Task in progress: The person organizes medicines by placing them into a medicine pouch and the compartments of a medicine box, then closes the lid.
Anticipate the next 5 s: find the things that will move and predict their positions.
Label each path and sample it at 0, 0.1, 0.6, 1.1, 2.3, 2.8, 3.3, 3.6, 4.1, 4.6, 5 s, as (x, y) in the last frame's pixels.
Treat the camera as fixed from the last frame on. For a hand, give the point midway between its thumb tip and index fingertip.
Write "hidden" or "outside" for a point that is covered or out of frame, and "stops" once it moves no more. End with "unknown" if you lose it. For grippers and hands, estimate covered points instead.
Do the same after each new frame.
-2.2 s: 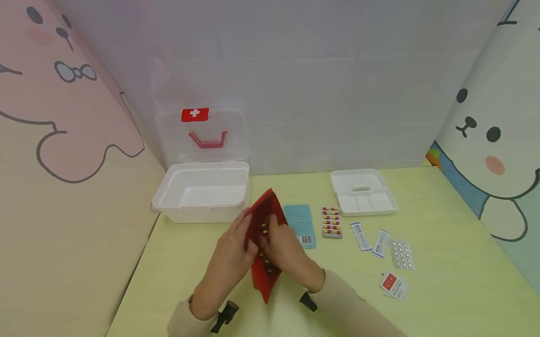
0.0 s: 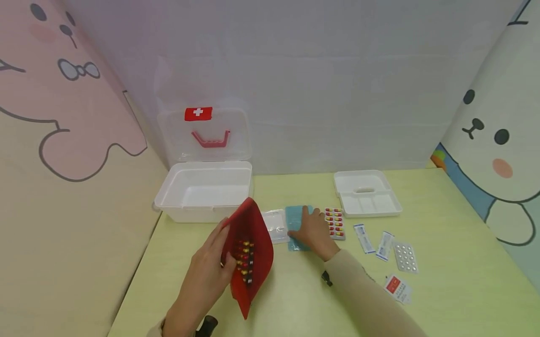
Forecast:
red zippered pouch: (249, 255) (249, 255) (251, 254) (250, 254) (260, 248) (265, 241) (265, 240) (271, 242) (276, 244) stops
red and yellow capsule blister pack: (243, 257) (243, 257) (245, 257) (245, 257) (257, 255) (262, 249) (266, 247) (266, 248) hidden hidden hidden
blue flat packet: (298, 227) (298, 226) (297, 224) (301, 224) (323, 206) (307, 218) (285, 230) (280, 230) (278, 242) (277, 246) (275, 251)
left hand: (231, 240) (231, 240) (232, 239) (232, 239) (242, 231) (249, 226) (253, 225) (257, 225) (260, 227) stops
right hand: (296, 221) (297, 221) (300, 221) (303, 226) (328, 199) (313, 211) (289, 223) (283, 224) (279, 245) (279, 249) (281, 243)

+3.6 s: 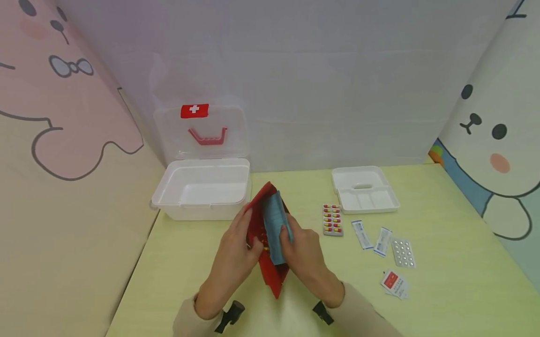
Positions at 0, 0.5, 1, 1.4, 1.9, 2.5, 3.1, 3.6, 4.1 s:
red zippered pouch: (268, 240) (273, 241) (274, 245) (272, 245) (254, 243) stops
blue flat packet: (276, 228) (273, 239) (272, 240) (271, 243) (253, 245) stops
left hand: (254, 223) (258, 225) (259, 228) (256, 228) (233, 228) stops
right hand: (281, 222) (277, 242) (277, 247) (278, 240) (296, 203) (282, 223) (279, 223) (278, 224) (284, 220)

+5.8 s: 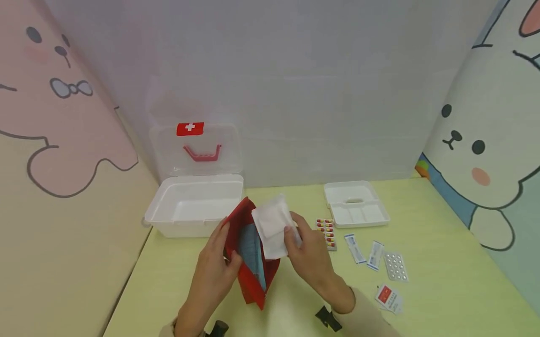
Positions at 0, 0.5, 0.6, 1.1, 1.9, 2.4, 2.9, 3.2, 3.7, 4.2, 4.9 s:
red zippered pouch: (251, 253) (256, 255) (258, 255) (260, 255) (263, 254) (265, 258) (277, 274) (279, 274) (275, 272) (283, 239) (295, 220)
blue flat packet: (251, 253) (264, 274) (264, 266) (266, 231) (268, 235) (268, 233) (286, 291) (283, 299) (277, 291) (279, 260) (284, 232)
white gauze packet: (275, 227) (258, 239) (257, 241) (257, 246) (258, 247) (264, 261) (280, 289) (278, 294) (275, 283) (279, 253) (286, 225)
left hand: (231, 237) (239, 238) (240, 238) (243, 238) (245, 239) (244, 239) (254, 247) (261, 254) (266, 250) (240, 242) (250, 247)
right hand: (285, 222) (265, 235) (264, 237) (264, 244) (261, 253) (280, 229) (298, 217) (299, 232) (307, 225) (329, 207) (341, 200)

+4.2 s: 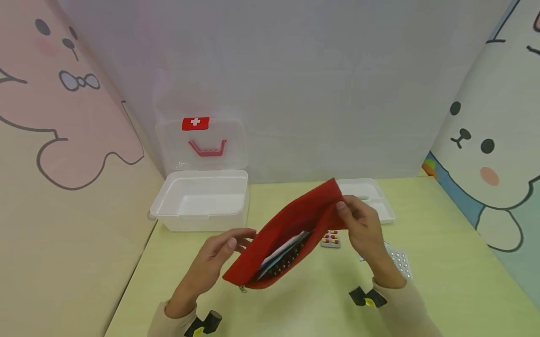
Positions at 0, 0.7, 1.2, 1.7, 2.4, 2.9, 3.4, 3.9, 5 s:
red zippered pouch: (287, 236) (299, 217) (286, 216) (288, 213) (299, 212) (303, 217) (290, 218) (274, 220) (263, 221)
blue flat packet: (283, 256) (289, 228) (281, 218) hidden hidden hidden hidden hidden hidden
white gauze packet: (283, 249) (290, 222) (279, 213) (289, 208) (303, 209) (310, 214) (303, 212) hidden hidden
left hand: (245, 237) (254, 242) (237, 228) (253, 224) (265, 229) (261, 230) (243, 228) (224, 227) (206, 226)
right hand: (333, 205) (346, 197) (336, 204) (285, 230) (267, 234) (276, 234) (299, 223) (326, 213) (325, 208)

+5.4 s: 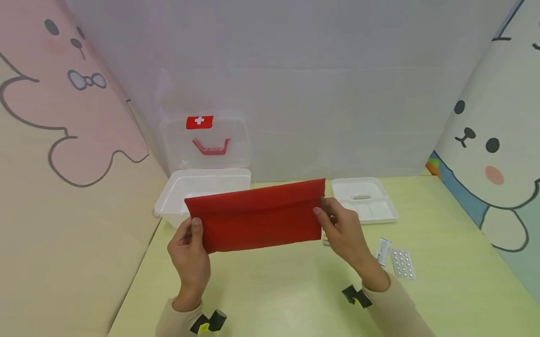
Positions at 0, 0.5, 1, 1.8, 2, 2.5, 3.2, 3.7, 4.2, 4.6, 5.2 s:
red zippered pouch: (257, 217) (230, 199) (213, 186) (204, 183) (202, 181) (200, 185) (204, 191) (204, 196) (209, 196) stops
left hand: (200, 217) (174, 189) (164, 173) (160, 173) (159, 171) (158, 176) (165, 179) (171, 181) (179, 185) (180, 186) (202, 174)
right hand: (314, 209) (283, 195) (258, 183) (240, 180) (238, 179) (236, 183) (239, 178) (236, 186) (240, 184) (243, 182) (261, 171)

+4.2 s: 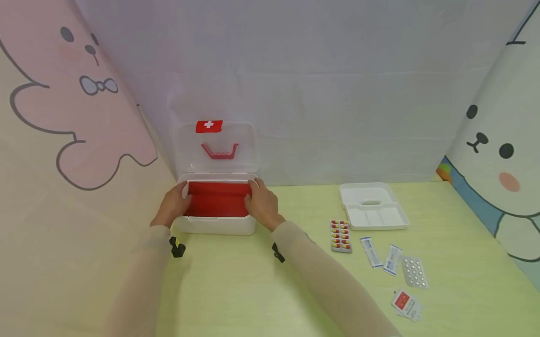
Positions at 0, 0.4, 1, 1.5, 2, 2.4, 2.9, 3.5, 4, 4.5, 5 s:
white compartment tray: (374, 206) (374, 206) (374, 206) (374, 206) (374, 206) (374, 206) (374, 206) (373, 206) (373, 206) (373, 204) (374, 193)
left hand: (187, 188) (188, 189) (211, 178) (256, 199) (299, 224) (326, 240) (347, 226) (354, 224) (355, 227) (353, 226) (349, 221)
right hand: (247, 188) (251, 186) (269, 175) (301, 182) (345, 196) (365, 210) (385, 215) (398, 220) (401, 226) (404, 224) (407, 218)

